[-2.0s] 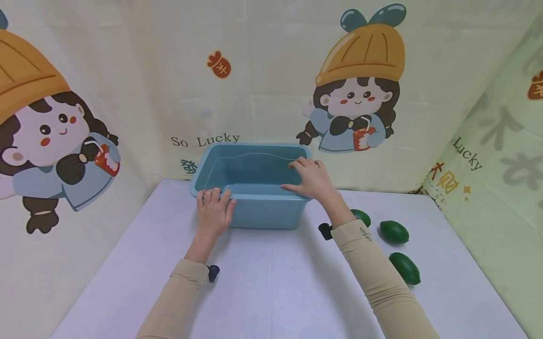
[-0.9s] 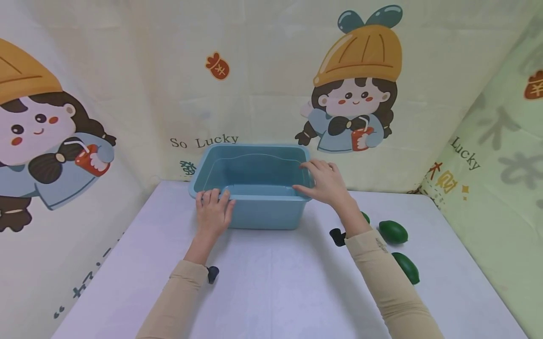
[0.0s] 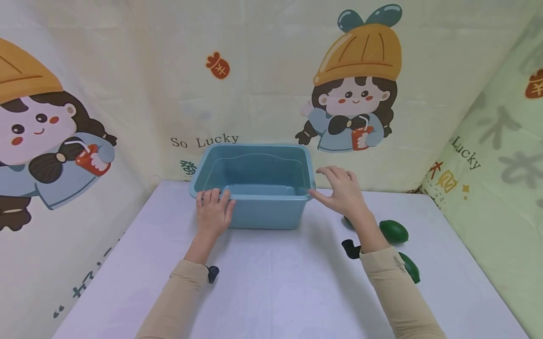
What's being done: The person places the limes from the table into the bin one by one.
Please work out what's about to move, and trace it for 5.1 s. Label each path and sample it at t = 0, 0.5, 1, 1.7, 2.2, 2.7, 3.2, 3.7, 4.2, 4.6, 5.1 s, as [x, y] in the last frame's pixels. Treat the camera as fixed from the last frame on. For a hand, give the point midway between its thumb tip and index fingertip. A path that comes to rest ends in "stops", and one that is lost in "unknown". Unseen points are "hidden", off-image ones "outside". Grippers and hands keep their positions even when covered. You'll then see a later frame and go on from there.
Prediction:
right hand: [314, 182] [322, 188] [334, 194] [351, 204] [362, 213] [372, 223] [385, 234] [393, 243] [398, 249] [402, 254] [406, 261]

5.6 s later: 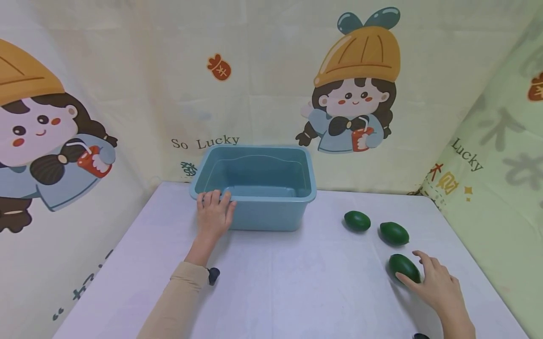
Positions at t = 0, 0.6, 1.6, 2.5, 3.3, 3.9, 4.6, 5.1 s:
green lime: [405, 269] [405, 269] [405, 269] [405, 268] [406, 268] [405, 266] [401, 256] [397, 252]
right hand: [409, 266] [411, 269] [409, 275] [412, 279] [412, 277] [411, 272] [409, 264] [406, 261]

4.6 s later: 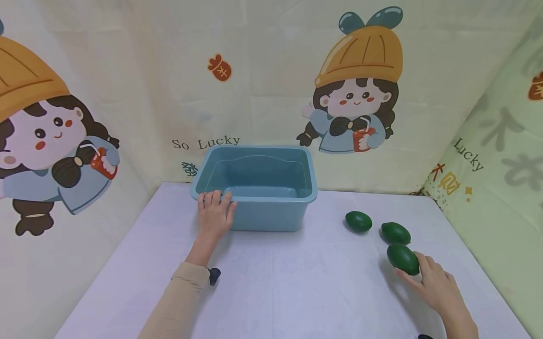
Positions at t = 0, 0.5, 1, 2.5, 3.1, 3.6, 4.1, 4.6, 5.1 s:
green lime: [403, 259] [401, 255] [395, 249] [369, 224] [366, 217] [361, 212] [357, 206] [350, 198] [344, 192]
right hand: [410, 265] [407, 262] [401, 256] [372, 229] [369, 224] [365, 218] [360, 212] [353, 203] [347, 198]

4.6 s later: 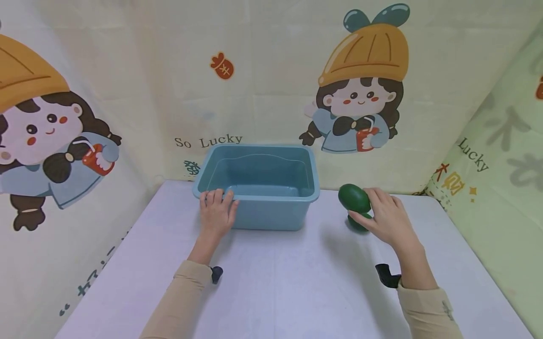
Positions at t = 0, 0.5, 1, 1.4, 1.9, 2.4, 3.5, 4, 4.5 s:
green lime: [355, 199] [349, 194] [341, 189] [338, 189] [331, 187] [324, 183] [311, 178] [304, 176] [299, 175]
right hand: [357, 204] [352, 198] [344, 193] [339, 191] [332, 190] [325, 186] [311, 179] [305, 178] [298, 176]

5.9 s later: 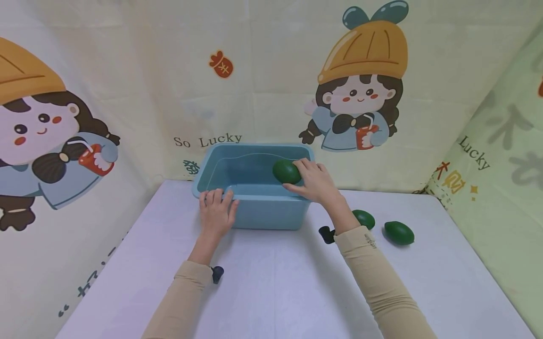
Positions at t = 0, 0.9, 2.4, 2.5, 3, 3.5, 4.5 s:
green lime: [287, 172] [260, 187] stops
right hand: [288, 175] [289, 175] [316, 180] [318, 182] [333, 188] unknown

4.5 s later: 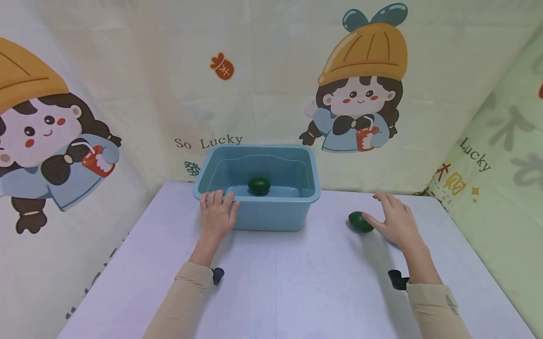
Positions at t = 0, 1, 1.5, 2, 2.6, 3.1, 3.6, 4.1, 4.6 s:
right hand: [372, 207] [387, 217] [395, 223] [399, 229] [404, 236] [407, 239] stops

